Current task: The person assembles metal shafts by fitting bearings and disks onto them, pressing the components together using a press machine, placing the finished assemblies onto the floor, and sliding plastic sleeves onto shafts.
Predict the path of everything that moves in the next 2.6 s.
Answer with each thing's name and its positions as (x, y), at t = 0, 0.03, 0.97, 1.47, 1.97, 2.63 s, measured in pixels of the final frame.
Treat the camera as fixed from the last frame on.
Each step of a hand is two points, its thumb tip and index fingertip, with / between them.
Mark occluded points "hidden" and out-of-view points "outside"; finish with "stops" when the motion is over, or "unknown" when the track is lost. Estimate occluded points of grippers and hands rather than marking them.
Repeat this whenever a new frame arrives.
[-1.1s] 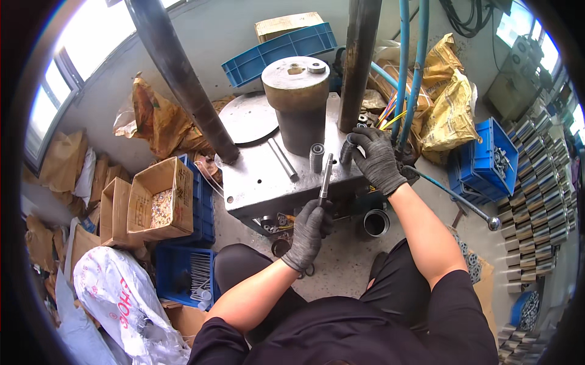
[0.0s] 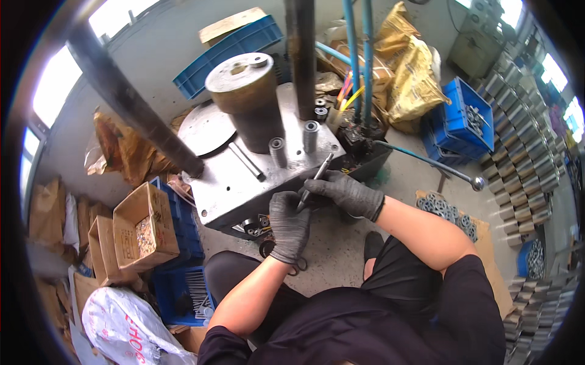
steel shaft: (315, 181) (323, 182) (435, 269) (460, 286) (459, 279) (443, 274)
left hand: (308, 203)/(300, 198) (308, 202)/(301, 198) (314, 251)/(315, 242) (301, 250)/(300, 244) (290, 251)/(291, 250) (272, 253)/(271, 250)
right hand: (313, 185)/(305, 181) (314, 185)/(307, 183) (448, 266)/(444, 268) (468, 285)/(464, 285) (467, 271)/(461, 273) (440, 268)/(440, 276)

